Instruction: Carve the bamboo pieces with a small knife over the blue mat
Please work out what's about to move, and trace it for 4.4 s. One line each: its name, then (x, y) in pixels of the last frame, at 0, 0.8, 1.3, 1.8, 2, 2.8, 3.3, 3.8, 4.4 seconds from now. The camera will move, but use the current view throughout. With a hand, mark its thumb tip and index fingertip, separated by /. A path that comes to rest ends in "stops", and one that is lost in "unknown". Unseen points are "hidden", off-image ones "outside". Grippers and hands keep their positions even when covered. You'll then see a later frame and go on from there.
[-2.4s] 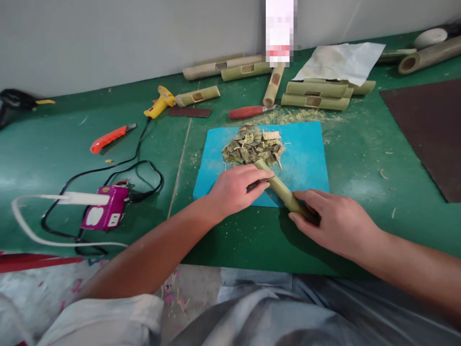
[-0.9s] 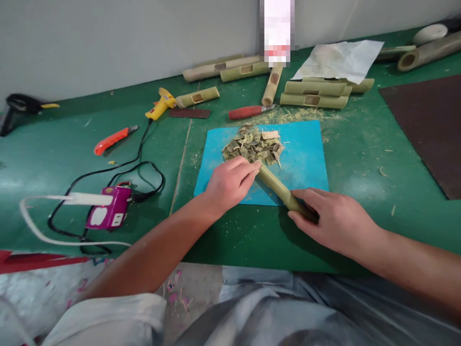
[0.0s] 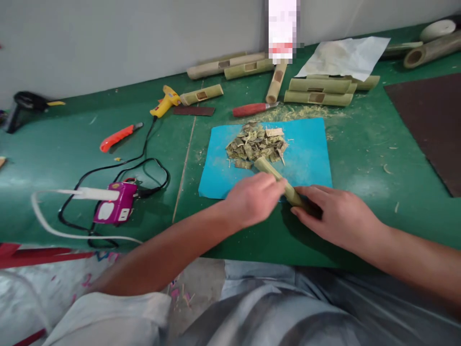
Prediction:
left hand: (259, 189)/(261, 183) (251, 185)/(258, 179) (247, 174)/(249, 166) (250, 180)/(254, 173) (251, 181)/(254, 173) (245, 172)/(248, 166) stops

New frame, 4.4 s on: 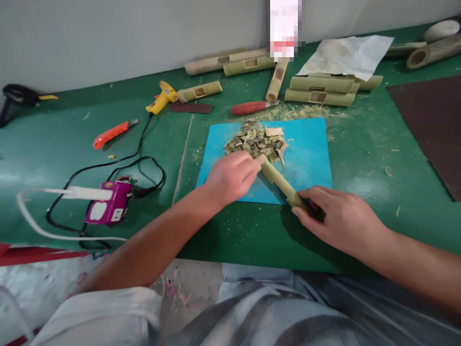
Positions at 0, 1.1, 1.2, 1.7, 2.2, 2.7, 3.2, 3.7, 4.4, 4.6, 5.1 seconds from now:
left hand: (243, 175)/(248, 169) (249, 182)/(254, 175) (248, 179)/(254, 174) (250, 186)/(257, 179) (248, 183)/(254, 176) (243, 174)/(248, 168) (247, 178)/(252, 172) (249, 180)/(255, 175) (251, 188)/(259, 180) (247, 182)/(253, 176) (246, 178)/(251, 173)

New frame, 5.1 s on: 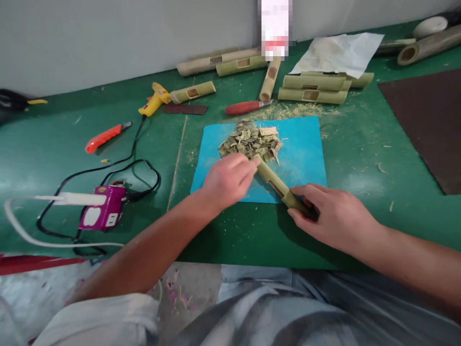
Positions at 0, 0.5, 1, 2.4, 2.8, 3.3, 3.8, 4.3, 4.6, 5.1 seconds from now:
left hand: (241, 178)/(246, 173) (239, 177)/(244, 170) (238, 174)/(243, 168) (241, 176)/(242, 163) (236, 173)/(240, 162) (236, 170)/(235, 157) (220, 161)/(205, 178) (217, 164)/(207, 181) (210, 170)/(219, 179) (213, 174)/(206, 189)

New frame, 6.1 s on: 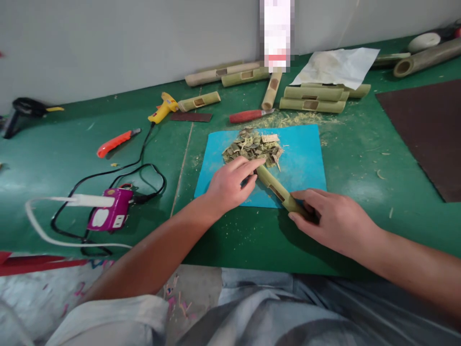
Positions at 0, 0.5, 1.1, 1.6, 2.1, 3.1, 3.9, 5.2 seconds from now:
small folded piece of brown sandpaper: (258, 167) (259, 169) hidden hidden hidden hidden hidden (285, 199)
left hand: (234, 175)/(245, 164) (230, 174)/(241, 171) (232, 171)/(236, 172) (231, 171)/(240, 170) (241, 178)/(246, 173) (239, 181)/(242, 174) (244, 187)/(249, 178) (254, 199)/(265, 165)

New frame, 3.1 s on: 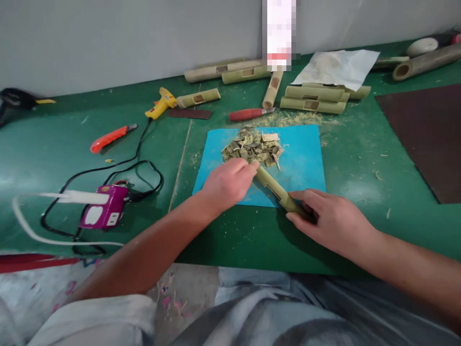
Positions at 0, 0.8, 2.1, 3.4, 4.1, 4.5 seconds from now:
green bamboo tube with a rectangular slot: (281, 194) (281, 194) (279, 196) (283, 178) stops
small folded piece of brown sandpaper: hidden hidden (285, 199) (304, 171) stops
left hand: (239, 181)/(242, 173) (243, 187)/(248, 178) (254, 199)/(265, 165) (248, 192)/(252, 181) (257, 197)/(256, 176) (257, 199)/(256, 177)
right hand: (273, 212)/(269, 201) (273, 213)/(270, 201) (271, 204)/(264, 196) (296, 171)/(287, 169) (286, 174)/(278, 172) (284, 179)/(273, 174)

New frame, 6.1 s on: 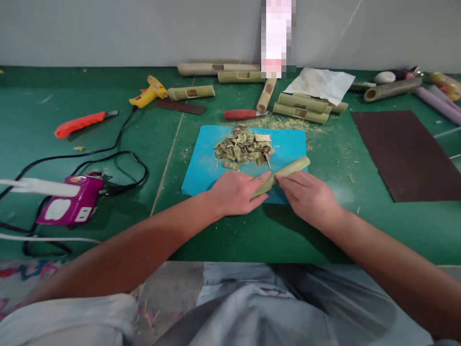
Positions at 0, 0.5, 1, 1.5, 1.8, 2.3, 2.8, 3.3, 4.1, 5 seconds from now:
small folded piece of brown sandpaper: (276, 179) (295, 169) (300, 164) (305, 163) (309, 162) (285, 171) (304, 163) (337, 153) (297, 170) (268, 178)
left hand: (247, 195)/(249, 174) (248, 198)/(249, 176) (241, 186)/(226, 182) (237, 184)/(235, 175) (236, 185)/(233, 180) (237, 185)/(234, 179) (237, 184)/(235, 177) (234, 184)/(232, 178) (233, 183)/(233, 179) (237, 184)/(236, 178)
right hand: (273, 177)/(261, 174) (282, 170)/(273, 166) (286, 166)/(278, 162) (286, 167)/(279, 163) (287, 168)/(280, 164) (277, 173)/(268, 168) (285, 168)/(276, 167) (314, 158)/(303, 157) (285, 172)/(276, 168) (262, 180)/(252, 175)

